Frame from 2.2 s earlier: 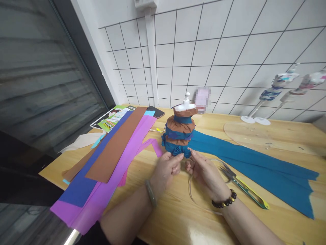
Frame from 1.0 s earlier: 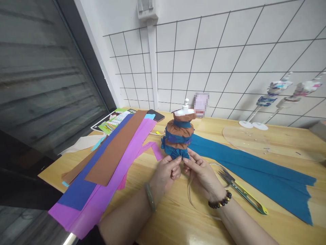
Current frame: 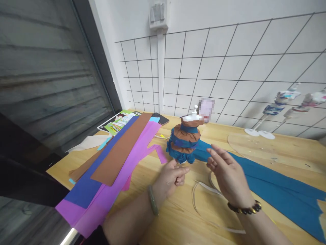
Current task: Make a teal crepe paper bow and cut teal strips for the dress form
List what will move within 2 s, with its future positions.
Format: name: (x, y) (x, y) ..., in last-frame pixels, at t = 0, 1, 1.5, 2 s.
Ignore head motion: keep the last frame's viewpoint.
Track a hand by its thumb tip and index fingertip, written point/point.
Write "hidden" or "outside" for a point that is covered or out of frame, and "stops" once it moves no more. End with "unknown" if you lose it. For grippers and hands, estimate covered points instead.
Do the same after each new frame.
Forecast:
right hand: (210, 151)/(211, 145) (191, 110)/(193, 119) (193, 110)/(195, 117) (191, 109)/(191, 115)

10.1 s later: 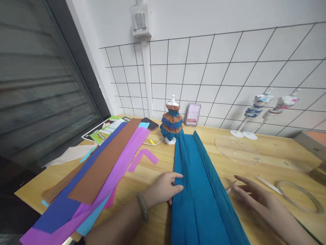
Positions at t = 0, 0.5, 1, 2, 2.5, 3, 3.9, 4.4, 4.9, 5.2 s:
teal crepe paper sheet: (200, 189) (193, 184) (187, 186) (186, 186) (190, 187) stops
curled strip of tape backing: (232, 186) (237, 177) stops
left hand: (183, 188)/(184, 177) (176, 176)/(177, 171) (177, 176)/(178, 171) (176, 176)/(177, 166) (175, 175)/(176, 165) (174, 175)/(175, 164) (175, 176)/(176, 166) (175, 176)/(176, 166) (175, 174)/(177, 167) (176, 174)/(176, 167)
right hand: (238, 189)/(234, 178) (220, 181)/(215, 173) (254, 183)/(251, 178) (199, 195)/(197, 178) (209, 193)/(201, 182) (220, 194)/(210, 183) (200, 211)/(193, 200) (203, 203)/(200, 201) (212, 202)/(202, 196) (209, 200)/(202, 194)

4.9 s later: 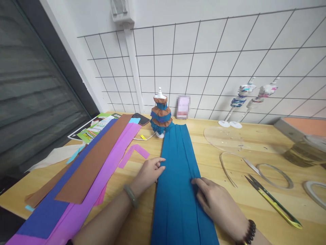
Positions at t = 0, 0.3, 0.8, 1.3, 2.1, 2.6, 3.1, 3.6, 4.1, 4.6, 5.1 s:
teal crepe paper sheet: (179, 178) (179, 179) (174, 178) (156, 179) (162, 174) (168, 182) (162, 182) (166, 176) (160, 173) (162, 171) (162, 168)
left hand: (165, 167)/(167, 160) (165, 166)/(167, 159) (161, 162)/(164, 156) (152, 155)/(156, 156) (168, 203)/(172, 209) (146, 192)/(147, 178) (132, 158)/(136, 156) (152, 179)/(153, 171) (146, 190)/(156, 189) (129, 178)/(130, 178) (129, 176)/(123, 180)
right hand: (199, 189)/(191, 184) (196, 187)/(191, 183) (196, 186)/(189, 185) (182, 222)/(167, 205) (193, 200)/(182, 186) (192, 203)/(191, 210) (193, 203)/(190, 208) (196, 199)/(190, 198) (213, 196)/(207, 202) (224, 190)/(222, 191) (224, 184)/(222, 187)

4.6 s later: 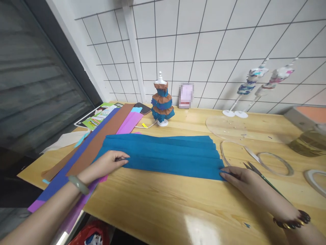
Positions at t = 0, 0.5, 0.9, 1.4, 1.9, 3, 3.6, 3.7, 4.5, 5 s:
left hand: (129, 161)/(130, 161) (130, 159)/(124, 162) (131, 160)/(126, 162) (132, 158)/(126, 161) (132, 157)/(127, 161) (131, 158)/(127, 161) (130, 158)/(126, 161) (130, 158)/(126, 161) (134, 168)/(146, 165) (133, 170)/(146, 167)
right hand: (220, 174)/(219, 176) (221, 169)/(218, 172) (219, 166)/(217, 170) (219, 166)/(217, 167) (219, 166)/(221, 171) (218, 166)/(221, 170) (218, 166)/(220, 169) stops

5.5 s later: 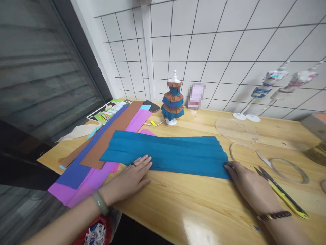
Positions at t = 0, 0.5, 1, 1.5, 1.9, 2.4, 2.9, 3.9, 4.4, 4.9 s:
left hand: (149, 180)/(156, 164) (145, 173)/(144, 157) (146, 165)/(141, 160) (142, 160)/(137, 160) (141, 163)/(139, 161) (141, 162)/(139, 161) (142, 161)/(136, 164) (138, 163)/(147, 154) (145, 173)/(157, 171) (145, 175)/(156, 171)
right hand: (227, 168)/(228, 171) (227, 168)/(228, 172) (227, 168)/(228, 172) (227, 167)/(228, 171) (227, 168)/(228, 170) (228, 167)/(229, 170) (227, 166)/(229, 170) (228, 167)/(229, 170) (227, 169)/(228, 169) (168, 192)/(167, 171)

